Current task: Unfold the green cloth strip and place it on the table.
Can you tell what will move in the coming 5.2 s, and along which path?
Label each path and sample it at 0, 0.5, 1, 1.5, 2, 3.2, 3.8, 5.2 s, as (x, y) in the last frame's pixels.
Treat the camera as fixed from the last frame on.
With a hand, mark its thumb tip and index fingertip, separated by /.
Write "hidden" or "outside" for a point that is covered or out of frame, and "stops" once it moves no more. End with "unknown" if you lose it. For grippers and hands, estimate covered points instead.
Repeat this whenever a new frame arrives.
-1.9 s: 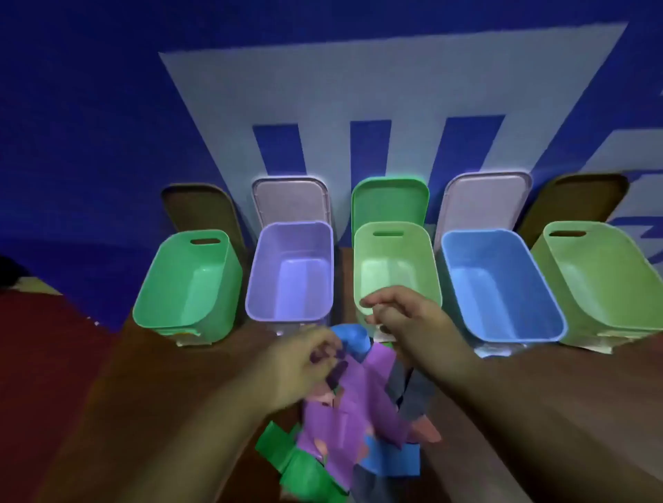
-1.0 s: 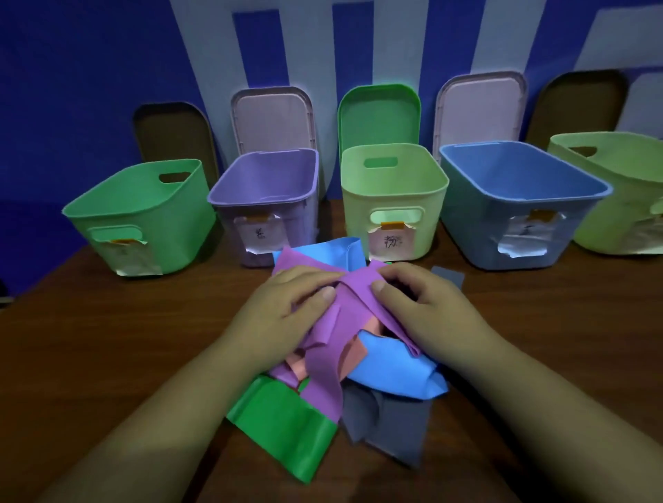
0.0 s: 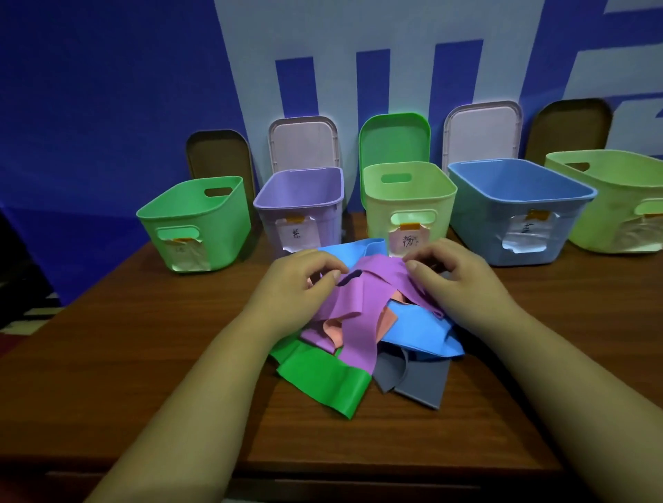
green cloth strip: (323, 375) (326, 377) (323, 371) (327, 375) (329, 364) (356, 341) (354, 349) (341, 338)
purple cloth strip: (363, 316) (356, 334) (372, 286) (364, 342) stops
left hand: (334, 273)/(344, 271) (299, 379)/(310, 342) (305, 378)/(317, 340) (304, 373)/(309, 345) (321, 337)/(326, 317) (354, 297)/(357, 273) (360, 305)/(339, 287) (367, 278)/(360, 275)
right hand: (410, 265)/(406, 266) (364, 293)/(368, 302) (334, 356)/(343, 344) (342, 352)/(346, 352) (339, 349)/(349, 343) (373, 299)/(367, 304) (373, 305)/(371, 313) (382, 310)/(387, 317)

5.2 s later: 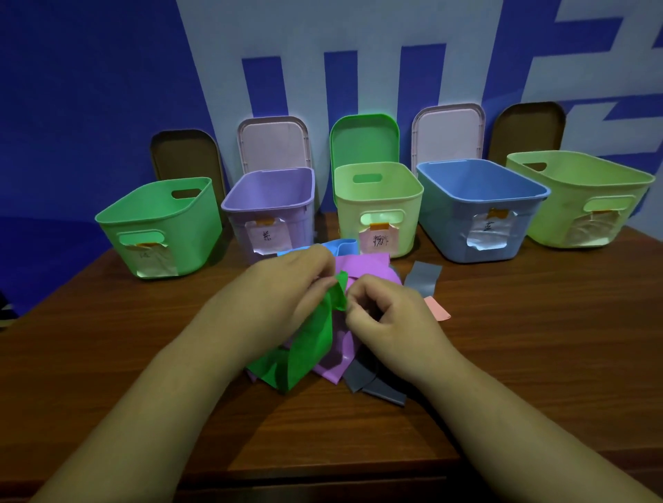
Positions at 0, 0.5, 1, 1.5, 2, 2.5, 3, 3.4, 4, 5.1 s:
green cloth strip: (311, 340) (313, 317) (243, 309) (249, 230) (236, 294) (224, 323) (241, 339) (228, 342) (198, 186) (297, 129)
left hand: (333, 280)/(327, 277) (329, 256)/(327, 257) (278, 219)/(265, 190) (250, 215)/(245, 210) (242, 291)/(195, 317) (246, 314)/(213, 339) (253, 274)/(238, 246) (242, 271)/(241, 263) (209, 72)/(207, 54) (310, 235)/(321, 216)
right hand: (350, 310)/(355, 317) (335, 291)/(338, 305) (318, 216)/(330, 225) (327, 231)/(310, 246) (321, 242)/(307, 226) (278, 277)/(264, 228) (277, 273)/(260, 255) (270, 276)/(256, 260) (254, 112)/(244, 104) (321, 9)/(313, 11)

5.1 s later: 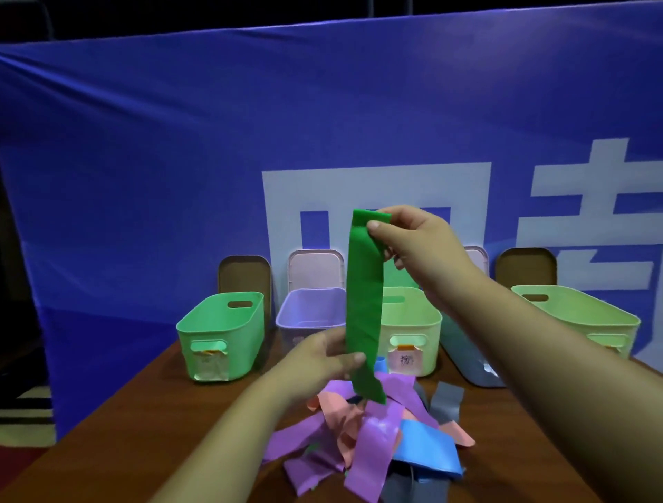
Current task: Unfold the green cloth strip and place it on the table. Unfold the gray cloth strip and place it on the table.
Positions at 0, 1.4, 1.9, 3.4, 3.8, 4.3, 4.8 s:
green cloth strip: (364, 303) (116, 463) (113, 470) (229, 443) stops
purple cloth strip: (375, 446) hidden hidden (373, 466) (375, 463) (374, 440) (378, 427)
pink cloth strip: (343, 420) hidden hidden (350, 423) (350, 414) (354, 422) (358, 424)
left hand: (355, 359)/(364, 344) outside outside (344, 438)/(346, 429) (325, 401)/(332, 399) (340, 430)/(362, 404) (384, 449)/(374, 411)
right hand: (375, 229)/(370, 229) (199, 370)/(206, 371) (204, 384)/(210, 382) (360, 416)/(356, 412) (360, 409)/(354, 398) (397, 374)/(394, 384) (397, 383)/(394, 394)

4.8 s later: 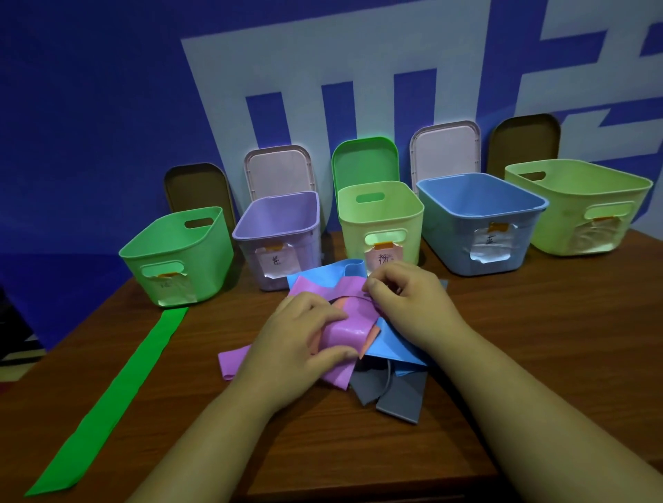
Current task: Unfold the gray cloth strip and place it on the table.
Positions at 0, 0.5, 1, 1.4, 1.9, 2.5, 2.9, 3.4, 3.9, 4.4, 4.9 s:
gray cloth strip: (370, 382) (370, 382) (369, 386) (367, 339) (347, 237) (392, 242) (373, 271) (380, 280) (384, 271) (389, 265) (357, 268)
purple cloth strip: (350, 330) (346, 336) (362, 251) stops
left hand: (356, 351)/(347, 314) (335, 343)/(341, 316) (396, 388)/(368, 371) (363, 310)/(359, 325) (324, 167)/(336, 189) (371, 266)/(373, 237) (359, 269)/(363, 255) (372, 286)/(376, 272) (363, 279)/(371, 265) (362, 277)/(374, 261) (306, 243)/(316, 258)
right hand: (372, 282)/(368, 294) (372, 283)/(372, 292) (412, 322)/(422, 330) (398, 358)/(381, 324) (359, 273)/(366, 223) (405, 164)/(401, 185) (379, 254)/(385, 274) (381, 271)/(380, 284) (377, 279)/(379, 285) (379, 281)/(374, 287) (415, 268)/(427, 283)

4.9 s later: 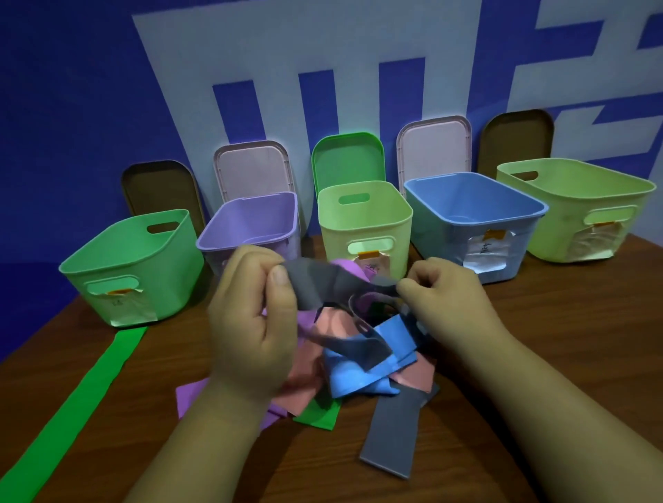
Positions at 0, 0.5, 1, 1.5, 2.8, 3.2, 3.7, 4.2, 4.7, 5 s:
gray cloth strip: (337, 290) (398, 364) (381, 365) (396, 268) (603, 291) (653, 330) (660, 350) (662, 344) outside outside
gray cloth strip: (412, 398) (412, 398) (412, 398) (412, 398) (412, 398) (412, 398) (412, 398) (412, 398) (412, 398) (420, 327)
blue cloth strip: (368, 361) (368, 361) (368, 361) (368, 361) (368, 361) (368, 361) (368, 361) (368, 361) (368, 361) (395, 352)
left hand: (272, 264)/(286, 280) (392, 341)/(392, 327) (380, 303)/(390, 296) (376, 96)/(388, 89) (565, 172)/(585, 172) (609, 250)/(622, 248) (614, 285)/(611, 271) (619, 281)/(629, 281) (415, 282)/(410, 301) (403, 353)/(400, 323)
right hand: (404, 284)/(418, 302) (410, 280)/(414, 295) (401, 279)/(406, 290) (403, 251)/(385, 267) outside outside outside outside (487, 322)/(500, 327) (427, 302)/(437, 312)

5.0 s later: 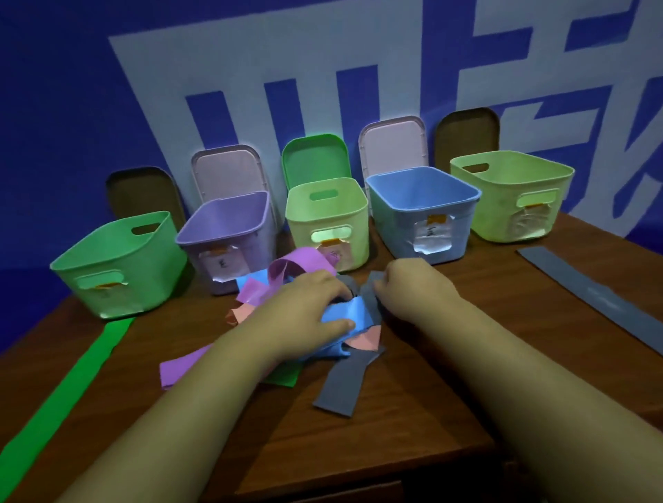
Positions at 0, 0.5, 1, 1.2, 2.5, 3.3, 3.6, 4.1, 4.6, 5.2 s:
gray cloth strip: (371, 301) (381, 312) (380, 291) (358, 285) (357, 298) (361, 219) (360, 301) (362, 299) (359, 194) (392, 195)
blue cloth strip: (344, 319) (344, 320) (348, 315) (318, 337) stops
left hand: (352, 320)/(352, 297) (342, 317)/(343, 294) (357, 312)/(359, 282) (350, 293)/(353, 278) (329, 288)/(336, 280) (336, 199)/(324, 198) (377, 265)/(349, 247) (346, 231)/(345, 219) (340, 51)/(337, 46) (365, 52)/(367, 44)
right hand: (378, 279)/(389, 288) (396, 266)/(402, 270) (370, 261)/(385, 265) (354, 279)/(363, 282) (371, 280)/(374, 285) (424, 162)/(429, 165) (384, 206)/(392, 193) (367, 233)/(377, 235) (377, 227)/(363, 243) (411, 279)/(412, 298)

